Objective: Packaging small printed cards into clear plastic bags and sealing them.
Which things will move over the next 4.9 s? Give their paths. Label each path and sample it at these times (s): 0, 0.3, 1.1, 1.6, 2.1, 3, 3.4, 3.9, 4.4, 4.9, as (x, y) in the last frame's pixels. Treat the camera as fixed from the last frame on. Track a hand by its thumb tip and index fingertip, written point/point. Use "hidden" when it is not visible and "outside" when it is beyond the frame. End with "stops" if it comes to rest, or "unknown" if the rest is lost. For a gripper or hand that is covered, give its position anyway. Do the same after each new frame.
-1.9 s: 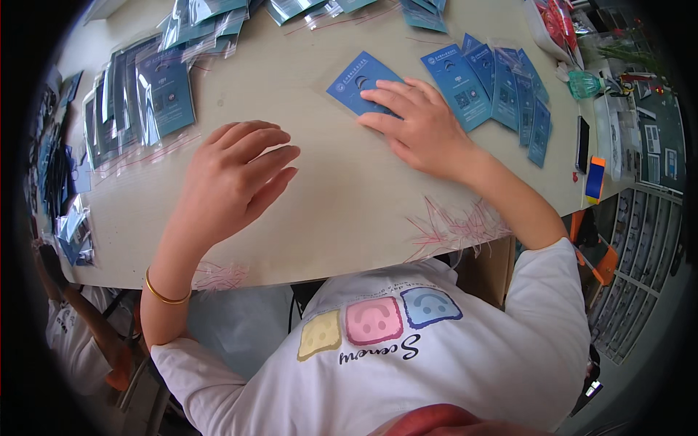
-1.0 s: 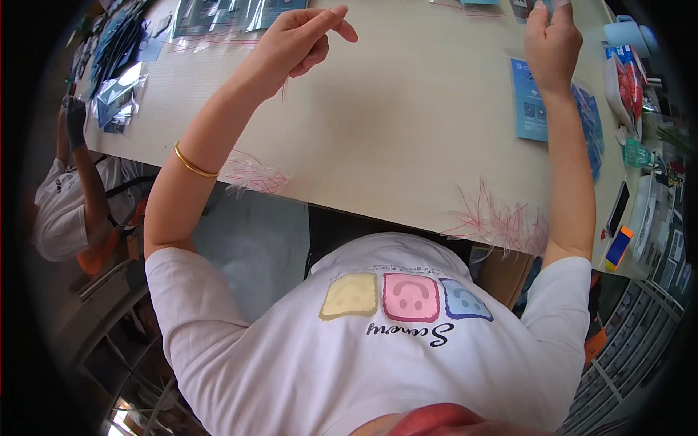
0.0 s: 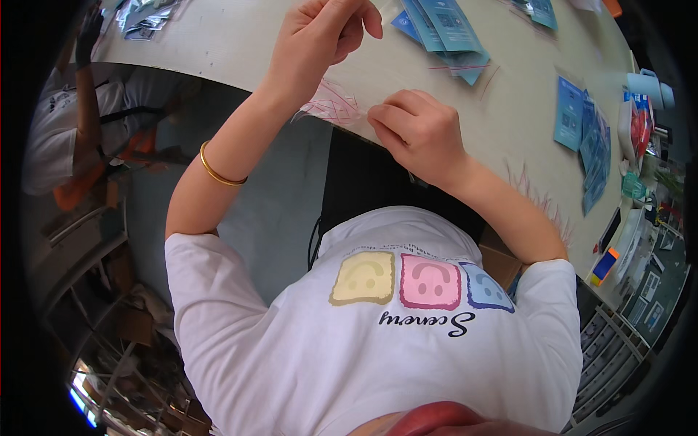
blue card in clear bag: (442, 48) (442, 48) (452, 49) (473, 39) (461, 40) (454, 48) (454, 45) (441, 36) stops
blue card in clear bag: (450, 19) (450, 19) (463, 15) (543, 51) stops
blue card in clear bag: (428, 24) (428, 24) (432, 3) (501, 27) stops
thin red adhesive liner strip: hidden hidden hidden hidden (473, 93) (421, 146) (354, 101) hidden hidden hidden
left hand: outside/(367, 34) outside/(354, 31) (439, 44)/(468, 28) (456, 54)/(478, 17) (449, 65)/(467, 15) (445, 84)/(478, 62) (450, 84)/(479, 61) (411, 98)/(429, 71) (414, 82)/(412, 74) (395, 91)/(442, 74)
right hand: (376, 119)/(376, 115) (371, 134)/(376, 126) (478, 90)/(483, 48) (479, 119)/(479, 79) (500, 112)/(500, 80) (444, 158)/(452, 151) (384, 131)/(378, 125) (466, 100)/(465, 90) (468, 92)/(475, 84) (467, 80)/(476, 84)

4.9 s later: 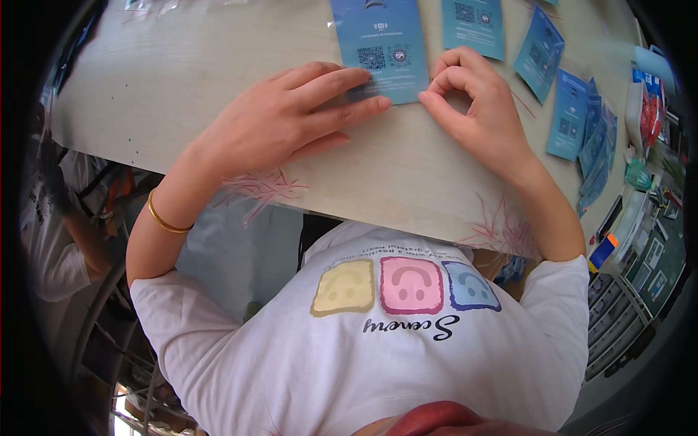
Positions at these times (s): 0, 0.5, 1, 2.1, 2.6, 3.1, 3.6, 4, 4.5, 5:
blue card in clear bag: (380, 39) (383, 42) (386, 43) (597, 120) stops
blue card in clear bag: (540, 54) (540, 54) (540, 54) (416, 42) (407, 54) (406, 40) (395, 40) (399, 44) stops
thin red adhesive liner strip: hidden hidden hidden (398, 116) (309, 189) (298, 171) hidden hidden hidden hidden
left hand: (332, 132)/(386, 103) (333, 134)/(384, 102) (333, 133)/(382, 103) (377, 98)/(426, 77) (392, 110)/(429, 81) (386, 103)/(428, 79) (358, 130)/(369, 102) (349, 116)/(360, 104) (344, 114)/(374, 86) (335, 124)/(386, 92)
right hand: (426, 96)/(440, 98) (427, 98)/(447, 97) (408, 78)/(417, 55) (436, 119)/(441, 111) (337, 216)/(338, 215) (409, 136)/(412, 120) (420, 116)/(423, 103) (431, 128)/(434, 114) (431, 100)/(446, 104) (435, 104)/(449, 107)

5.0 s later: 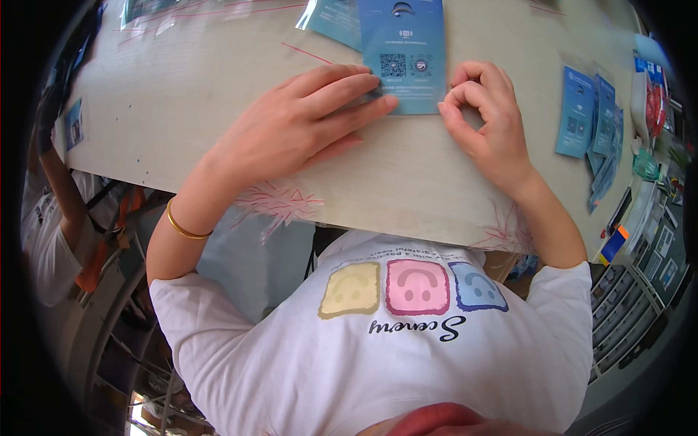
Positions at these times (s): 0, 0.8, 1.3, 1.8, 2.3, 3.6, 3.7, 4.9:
blue card in clear bag: (405, 48) (401, 45) (575, 97) stops
blue card in clear bag: (334, 19) (334, 19) (381, 40) (380, 49) (386, 50) (365, 45) stops
thin red adhesive liner strip: (310, 54) (310, 54) (375, 122) (378, 124) (309, 221) (299, 231) stops
left hand: (344, 135)/(394, 101) (344, 125)/(390, 88) (365, 92)/(406, 61) (385, 99)/(426, 62) (389, 106)/(428, 64) (337, 124)/(356, 90) (337, 127)/(363, 91) (331, 137)/(370, 98)
right hand: (442, 109)/(457, 111) (440, 115)/(435, 87) (483, 114)/(485, 99) (411, 128)/(420, 126) (348, 187)/(337, 186) (417, 100)/(433, 100) (417, 100)/(433, 101) (411, 119)/(411, 80)

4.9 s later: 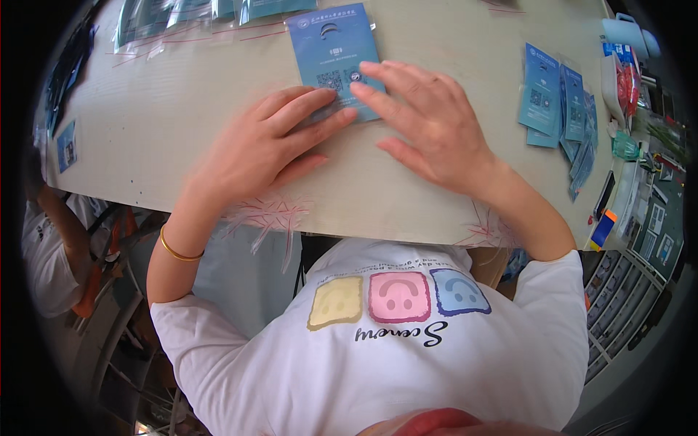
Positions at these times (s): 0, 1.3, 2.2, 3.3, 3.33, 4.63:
blue card in clear bag: (337, 64) (567, 101) stops
blue card in clear bag: hidden (355, 91) (348, 77) (357, 79) (358, 76) (335, 74)
thin red adhesive liner strip: hidden (365, 169) (360, 148) (282, 164) (282, 164) hidden
left hand: (314, 155)/(346, 115) (356, 114)/(385, 78) (358, 131)/(380, 59) (363, 124)/(379, 55) (364, 123)/(380, 54) (339, 171)/(352, 139)
right hand: (384, 131)/(381, 95) (400, 148)/(390, 118) (401, 144)/(403, 136) (356, 201)/(358, 181) (372, 174)/(376, 152) (384, 151)/(381, 140)

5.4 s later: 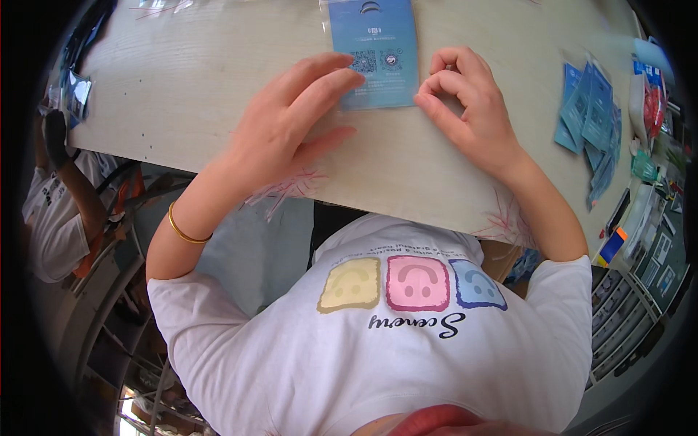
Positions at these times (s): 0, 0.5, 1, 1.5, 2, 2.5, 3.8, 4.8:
blue card in clear bag: (374, 44) (382, 50) (383, 50) (378, 48) (400, 59) (563, 64) stops
blue card in clear bag: hidden hidden hidden hidden hidden (444, 11) (426, 26) (414, 28)
left hand: (341, 122)/(354, 85) (338, 149)/(382, 111) (339, 152)/(382, 113) (334, 148)/(378, 112) (323, 89)/(339, 68) (419, 30)/(447, 14) (416, 63)/(436, 33) (368, 91)/(406, 65)
right hand: (421, 99)/(433, 99) (430, 111)/(441, 111) (431, 113)/(442, 112) (448, 88)/(460, 78) (428, 127)/(416, 106) (525, 100)/(529, 90) (439, 107)/(440, 91) (449, 84)/(459, 85)

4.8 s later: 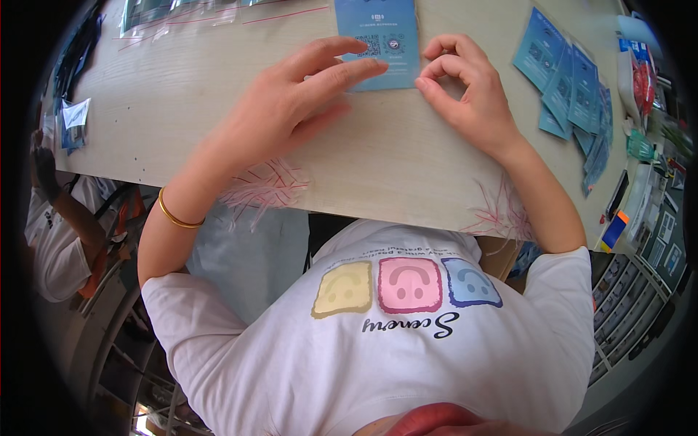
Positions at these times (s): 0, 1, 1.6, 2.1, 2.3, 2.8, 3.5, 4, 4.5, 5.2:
blue card in clear bag: (377, 31) (382, 29) (376, 55) (375, 56) (371, 56) (373, 63) (382, 48) (383, 48) (390, 52) (392, 52)
left hand: (338, 100)/(371, 70) (337, 112)/(377, 83) (381, 88)/(421, 54) (381, 111)/(413, 53) (381, 112)/(412, 51) (381, 134)/(417, 56) (352, 126)/(357, 111) (348, 115)/(361, 91) (336, 133)/(388, 105) (337, 134)/(385, 104)
right hand: (421, 83)/(432, 83) (442, 73)/(451, 51) (435, 121)/(419, 95) (424, 92)/(426, 86) (422, 111)/(423, 104) (413, 122)/(416, 106) (424, 123)/(424, 114) (426, 101)/(441, 101) (435, 106)/(445, 105) (431, 105)/(448, 103)

